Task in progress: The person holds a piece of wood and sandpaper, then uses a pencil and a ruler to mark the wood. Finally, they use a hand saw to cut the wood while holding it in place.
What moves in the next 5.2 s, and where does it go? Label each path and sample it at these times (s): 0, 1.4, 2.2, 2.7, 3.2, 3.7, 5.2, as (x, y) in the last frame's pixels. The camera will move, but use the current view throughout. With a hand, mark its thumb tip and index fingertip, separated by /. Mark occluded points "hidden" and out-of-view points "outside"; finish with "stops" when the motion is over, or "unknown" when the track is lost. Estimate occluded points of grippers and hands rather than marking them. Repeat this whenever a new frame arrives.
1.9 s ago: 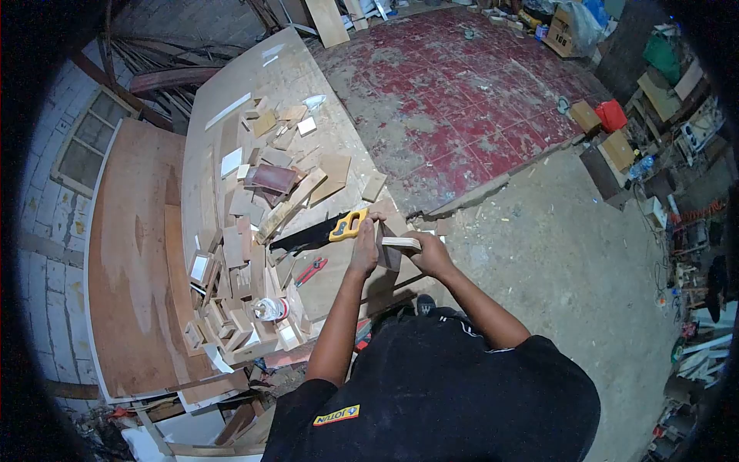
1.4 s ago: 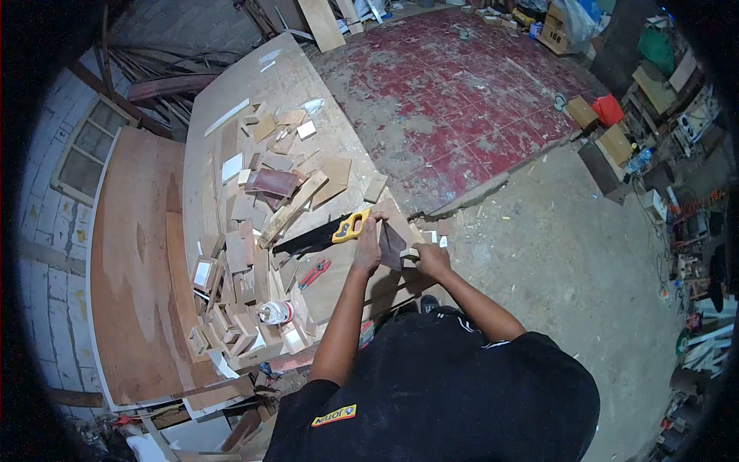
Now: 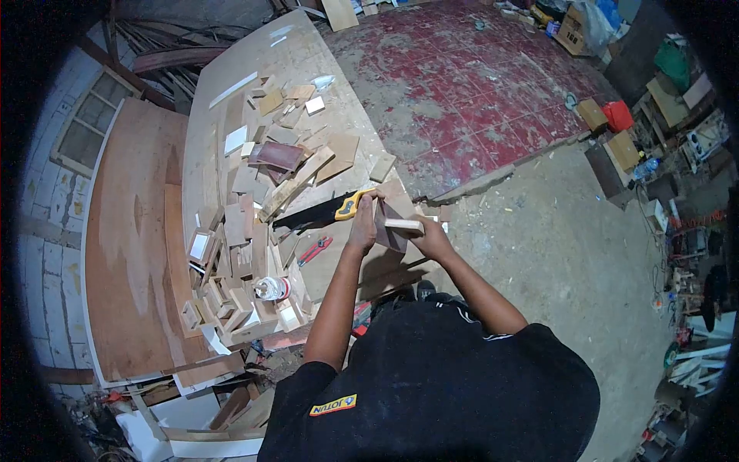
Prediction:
small square wood block: (403, 225) (415, 239) (413, 245) (398, 229) (410, 232) (400, 227) (471, 222)
flat maroon sandpaper block: (389, 229) (396, 227) (388, 229) (387, 232) (383, 229) (385, 225) (422, 221)
left hand: (365, 195)/(383, 197) (374, 199)/(387, 199) (372, 203)/(382, 205) (375, 201)/(388, 203) (366, 196)/(379, 198) (365, 197)/(377, 197) (390, 208)/(393, 206)
right hand: (408, 234)/(406, 219) (424, 245)/(419, 235) (422, 252)/(417, 239) (402, 238)/(401, 224) (416, 237)/(417, 230) (408, 237)/(403, 223) (476, 231)/(469, 233)

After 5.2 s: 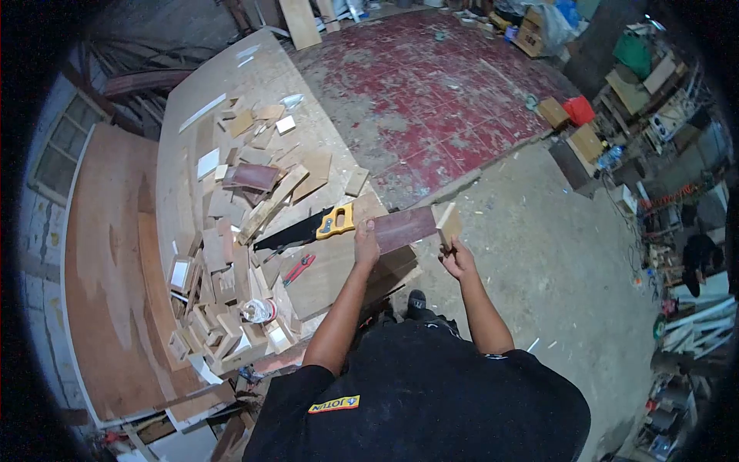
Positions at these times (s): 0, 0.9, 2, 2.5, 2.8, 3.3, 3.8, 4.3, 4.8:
small square wood block: (448, 225) (420, 233) (394, 237) (410, 221) (398, 223) (378, 234) (362, 238) (341, 243) (336, 246)
flat maroon sandpaper block: (402, 229) (356, 250) (328, 252) (327, 256) (340, 254) (335, 267) (336, 249) stops
left hand: (371, 219)/(373, 217) (340, 236)/(344, 230) (352, 258)/(348, 240) (305, 254)/(315, 257) (311, 256)/(316, 254) (330, 269)/(314, 260) (358, 251)/(348, 233) (324, 241)/(345, 234) (317, 240)/(343, 231)
right hand: (454, 234)/(447, 236) (423, 245)/(430, 234) (390, 241)/(389, 237) (409, 225)/(405, 225) (391, 237)/(395, 225) (376, 251)/(383, 231) (361, 258)/(366, 240) (349, 269)/(345, 247) (343, 255)/(345, 251)

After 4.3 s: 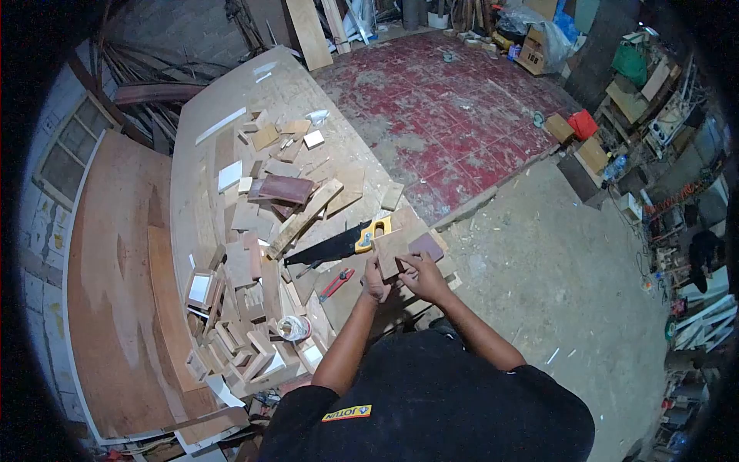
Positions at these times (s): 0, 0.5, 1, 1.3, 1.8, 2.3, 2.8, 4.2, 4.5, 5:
small square wood block: (393, 253) (390, 255) (396, 253) (396, 259) (385, 263) (382, 266) (394, 263) (380, 267) (382, 266) (386, 265)
left hand: (373, 251)/(393, 244) (370, 248)/(394, 240) (380, 247)/(397, 245) (381, 252)/(400, 251) (370, 258)/(385, 256) (370, 262)/(383, 261) (365, 277)/(367, 272) (380, 292)/(359, 253) (383, 293)/(361, 255) (375, 272)/(369, 254)
right hand: (402, 278)/(399, 256) (398, 264)/(399, 259) (401, 264)/(406, 261) (403, 267)/(408, 264) (405, 255)/(409, 245) (395, 258)/(392, 241) (407, 256)/(405, 243) (398, 286)/(388, 239) (402, 284)/(391, 239) (397, 277)/(393, 259)

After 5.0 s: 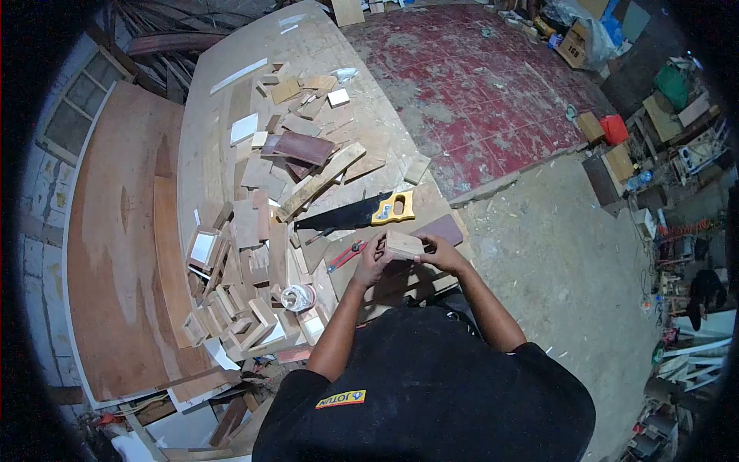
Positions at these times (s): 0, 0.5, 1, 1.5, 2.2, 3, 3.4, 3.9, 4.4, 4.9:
small square wood block: (404, 245) (408, 245) (404, 245) (415, 242) (415, 242) (391, 241) (376, 272) (385, 306) (359, 283) (346, 268)
left hand: (392, 253)/(387, 230) (394, 262)/(384, 227) (392, 258)/(390, 239) (409, 258)/(409, 240) (393, 253)/(391, 240) (388, 256)/(383, 248) (381, 286)/(375, 282) (394, 319)/(385, 317) (369, 298)/(360, 293) (352, 283)/(344, 277)
right hand: (414, 260)/(412, 239) (419, 248)/(421, 232) (421, 245)/(422, 226) (419, 235)/(413, 233) (425, 237)/(417, 230) (450, 239)/(446, 230) (445, 217)/(445, 221) (426, 209)/(419, 201) unknown

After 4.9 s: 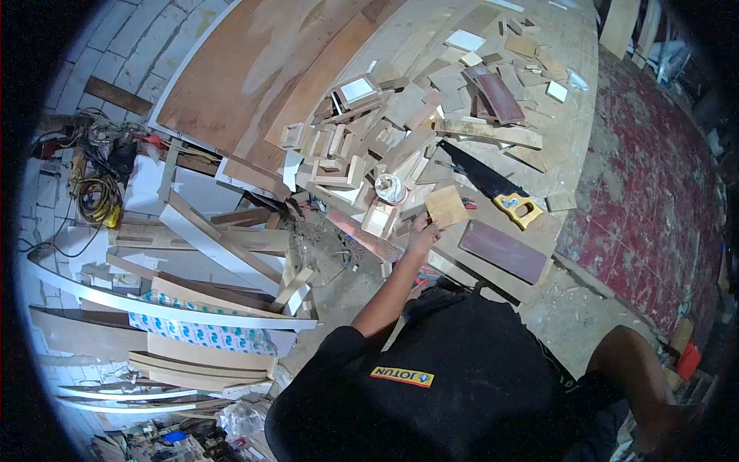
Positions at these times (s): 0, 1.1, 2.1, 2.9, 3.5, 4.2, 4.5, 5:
small square wood block: (446, 207) (476, 202) (426, 228) (469, 170) (480, 159) stops
flat maroon sandpaper block: (502, 251) (502, 251) (502, 251) (502, 251) (502, 251) (502, 251) (519, 257) (517, 255)
yellow-handled hand saw: (492, 184) (492, 184) (490, 180) (561, 209) (555, 208) (528, 237) (531, 240) (554, 233)
left hand: (437, 221)/(437, 211) (463, 213)/(463, 200) (413, 237)/(412, 231) (453, 171)/(452, 168) (455, 179)/(452, 165) (459, 243)/(459, 221) (470, 253)/(471, 224) (472, 257)/(468, 226)

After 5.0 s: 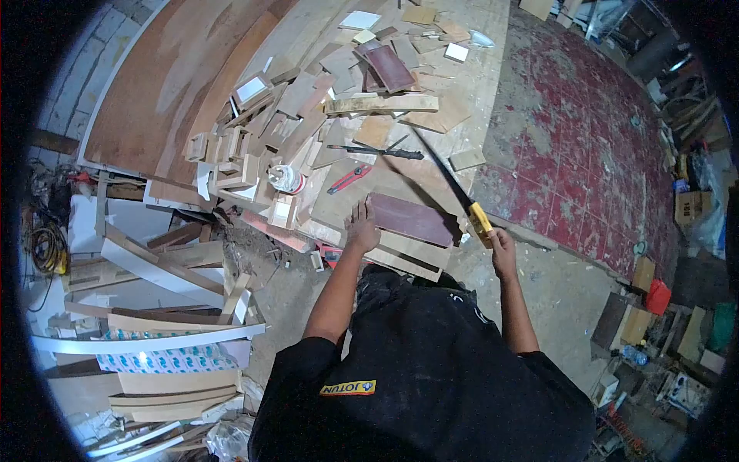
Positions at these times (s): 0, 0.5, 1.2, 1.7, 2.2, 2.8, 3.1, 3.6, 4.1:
small square wood block: (373, 132) (373, 132) (373, 132) (376, 130) (415, 179) (434, 243) (434, 246) (445, 195) (441, 150)
flat maroon sandpaper block: (410, 219) (412, 219) (376, 204) (383, 201) stops
yellow-handled hand saw: (457, 191) (506, 213) (495, 199) (502, 224) (497, 251) (507, 246) (507, 245) (509, 244) (512, 250)
left hand: (377, 231)/(367, 201) (389, 231)/(400, 199) (365, 213)/(370, 183) (383, 148)/(366, 125) (407, 197)/(414, 159) (412, 247)/(436, 220) (414, 248)/(445, 224) (441, 215)/(442, 178) (440, 169)/(437, 133)
right hand: (490, 232)/(485, 235) (512, 251)/(503, 253) (503, 239)/(493, 241) (502, 266)/(491, 271) (475, 272)/(475, 271) (484, 265)/(485, 270) (488, 268)/(487, 269) (491, 271)/(491, 271) (493, 278)/(491, 277)

